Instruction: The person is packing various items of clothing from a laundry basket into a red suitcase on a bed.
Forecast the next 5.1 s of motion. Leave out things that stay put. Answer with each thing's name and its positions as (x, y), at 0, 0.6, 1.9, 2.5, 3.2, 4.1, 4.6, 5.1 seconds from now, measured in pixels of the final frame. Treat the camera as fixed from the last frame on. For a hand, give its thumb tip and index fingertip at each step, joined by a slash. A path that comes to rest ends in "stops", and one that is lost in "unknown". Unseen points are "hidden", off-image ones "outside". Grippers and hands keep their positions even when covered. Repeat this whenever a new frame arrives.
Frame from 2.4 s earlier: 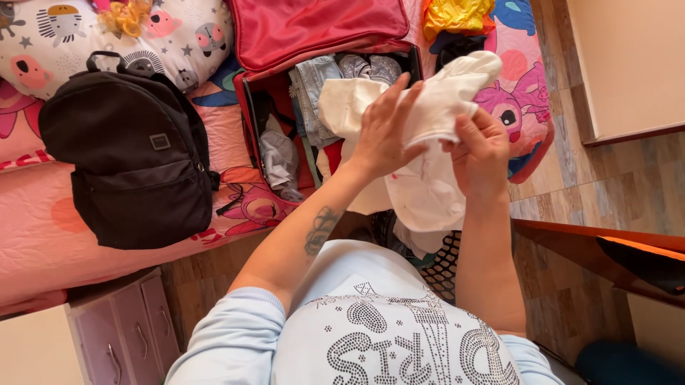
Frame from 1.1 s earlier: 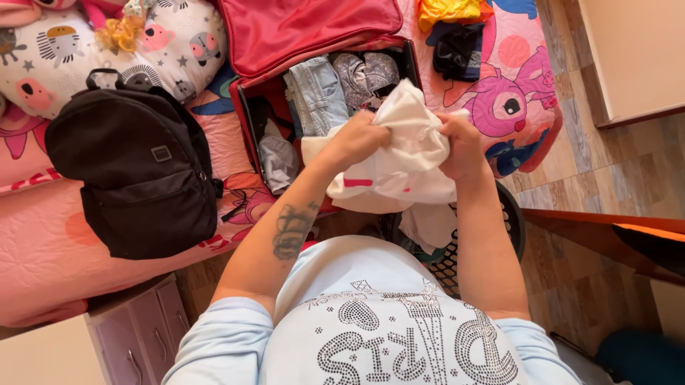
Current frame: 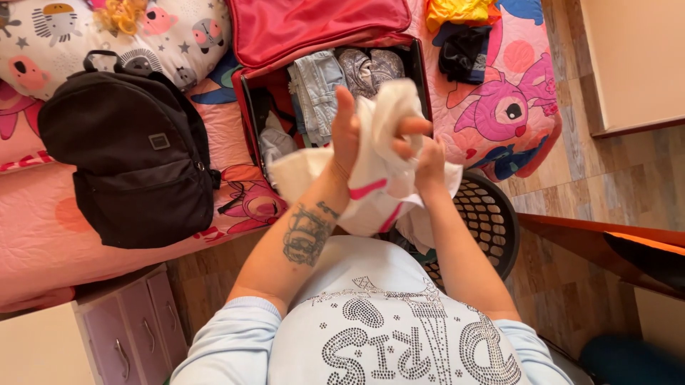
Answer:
white garment with pink markings: (375, 166) (362, 141) (386, 170) (387, 180) (387, 150) (429, 122) (436, 153) (416, 153)
left hand: (338, 91)/(412, 101) (302, 77)/(351, 78) (405, 143)/(403, 117) (406, 168)/(423, 158) (397, 111)/(400, 109) (399, 122)/(410, 125) (419, 154)/(434, 163) (391, 100)/(416, 104)
right hand: (406, 147)/(408, 140) (432, 129)/(414, 116) (427, 138)/(419, 125) (438, 116)/(425, 112) (451, 126)/(445, 131) (508, 112)/(507, 106) (411, 153)/(409, 137) (417, 135)/(403, 124)

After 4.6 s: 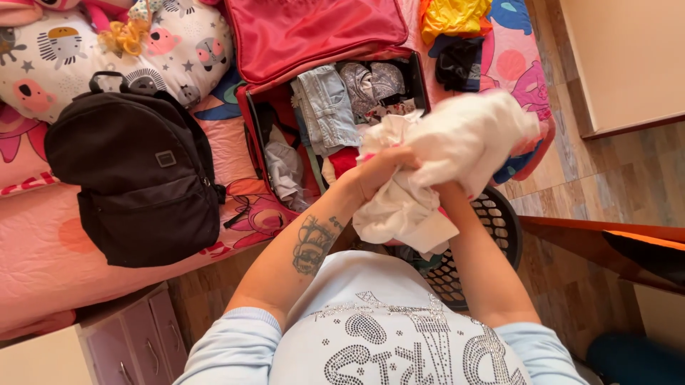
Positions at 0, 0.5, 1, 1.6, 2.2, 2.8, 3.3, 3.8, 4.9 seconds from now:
white garment with pink markings: (433, 160) (413, 161) (415, 141) (417, 112) (395, 168) (430, 159) (430, 180) (486, 232) (465, 259)
left hand: (417, 162)/(432, 170) (386, 111)/(411, 113) (377, 106)/(352, 84) (371, 159)/(343, 132) (396, 121)/(420, 127) (422, 143)/(434, 161) (483, 125)/(491, 152) (442, 218)/(432, 209) (441, 302)/(442, 288)
right hand: (409, 160)/(406, 145) (414, 143)/(399, 132) (471, 115)/(444, 99) (507, 113)/(477, 91) (425, 160)/(414, 133) (493, 132)/(453, 116) (473, 189)/(474, 168) (594, 234)/(607, 224) (582, 274)/(562, 258)

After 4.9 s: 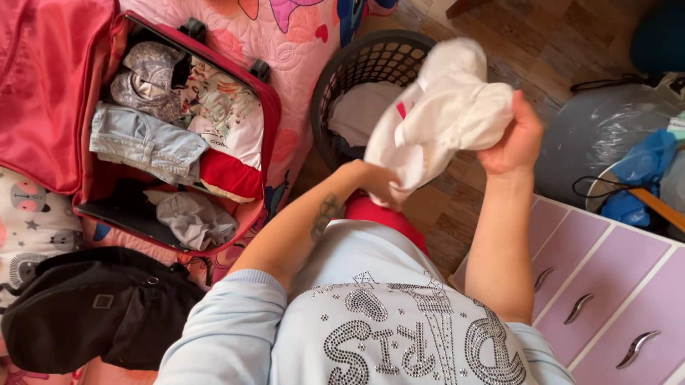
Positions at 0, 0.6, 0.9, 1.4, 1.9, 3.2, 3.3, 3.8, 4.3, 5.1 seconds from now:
white garment with pink markings: (433, 118) (411, 103) (408, 98) (376, 113) stops
light blue denim shorts: (147, 142) (147, 142) (147, 142) (147, 142) (147, 142) (86, 125) (71, 131) (36, 172) (118, 183) (146, 176)
left hand: (404, 210)/(406, 186) (378, 108)/(376, 113) (382, 85)/(379, 84) (336, 112)/(334, 108) (251, 144)/(254, 142) (181, 157)/(176, 156) (167, 147)/(145, 149) (136, 127)/(51, 130) (141, 112)/(148, 108) (170, 127)/(149, 95)
right hand: (516, 93)/(488, 88) (492, 100)/(475, 92) (475, 106)/(462, 93) (406, 124)/(403, 122) (296, 103)/(293, 105) (163, 99)/(156, 91) (152, 100)/(139, 91) (137, 102)/(135, 102) (190, 109)/(181, 58) (238, 95)/(212, 84)

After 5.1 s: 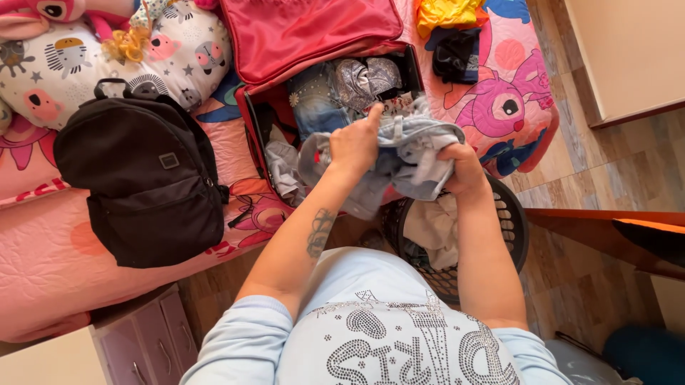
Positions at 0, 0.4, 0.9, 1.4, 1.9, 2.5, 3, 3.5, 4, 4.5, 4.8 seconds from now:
light blue denim shorts: (387, 158) (419, 177) (395, 162) (426, 160) (427, 158) (439, 164) (417, 149) (403, 118) (429, 128) (483, 183) (516, 207)
left hand: (369, 137)/(379, 111) (395, 172)/(406, 154) (378, 137)/(397, 138) (411, 164)/(426, 164) (408, 127)/(416, 144) (417, 136)/(429, 151) (370, 101)/(375, 117) (280, 57)/(296, 77) (444, 87)/(449, 70) (463, 183)/(488, 126) (466, 194)/(467, 195)
right hand: (441, 155)/(427, 136) (473, 135)/(447, 126) (467, 134)/(468, 132) (409, 150)/(399, 141) (414, 148)/(403, 133) (440, 144)/(422, 131) (480, 136)/(453, 126) (534, 121)/(510, 110) (492, 130)/(490, 106) (546, 153)/(548, 138) (615, 182)/(615, 167)

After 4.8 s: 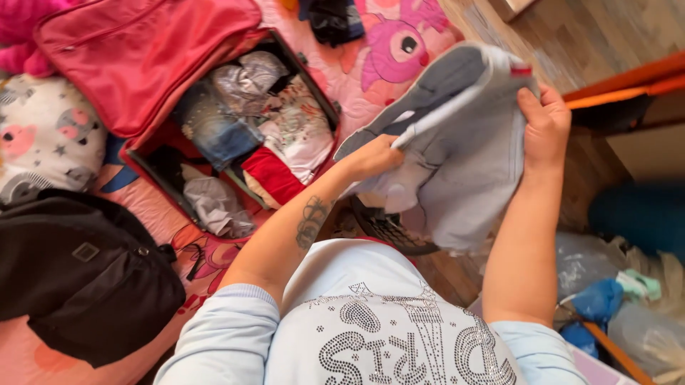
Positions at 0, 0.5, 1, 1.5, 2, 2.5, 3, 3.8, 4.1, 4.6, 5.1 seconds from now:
light blue denim shorts: (455, 144) (440, 174) (439, 170) (397, 203) stops
grey garment: (216, 203) (216, 203) (216, 203) (216, 203) (216, 203) (205, 215) (196, 207) (166, 183) (209, 169) (172, 222) (263, 198)
left hand: (400, 157)/(402, 156) (492, 135)/(493, 145) (452, 138)/(444, 138) (375, 188)/(373, 182) (315, 198)/(312, 193) (255, 231)/(252, 229) (240, 235)/(238, 233) (225, 182)/(187, 167) (175, 151)/(166, 136) (202, 132)/(204, 126) (332, 183)/(315, 162)
right hand: (521, 94)/(517, 79) (478, 178)/(488, 139) (466, 173)/(471, 153) (424, 182)/(431, 171) (350, 180)/(352, 166) (275, 202)/(276, 193) (261, 236)/(255, 231) (232, 121)/(241, 140) (276, 85)/(281, 86) (264, 144)/(253, 140) (257, 156)/(244, 154)

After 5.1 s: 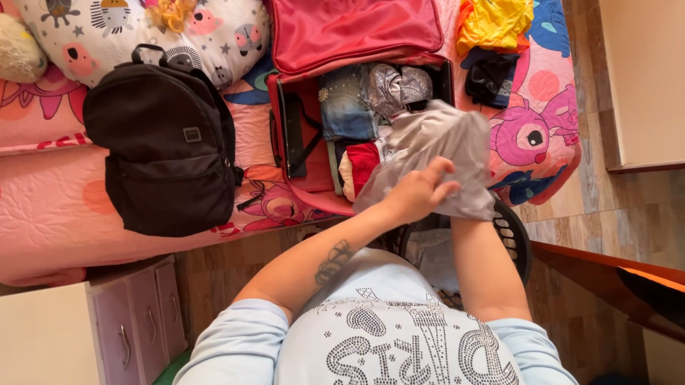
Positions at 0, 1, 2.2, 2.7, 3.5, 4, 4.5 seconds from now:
grey garment: (439, 160) (417, 148) (404, 158) (397, 141) (433, 142) (410, 109) (413, 155)
left hand: (455, 189)/(449, 166) (382, 103)/(400, 103) (399, 114)/(412, 113) (406, 95)/(401, 96) (424, 131)/(416, 136) (427, 125)/(435, 135) (434, 140)/(437, 134)
right hand: (414, 134)/(402, 127) (449, 143)/(432, 137) (451, 143)/(471, 122) (455, 119)/(445, 128) (439, 151)/(434, 158) (459, 135)/(457, 131) (438, 136)/(433, 129)

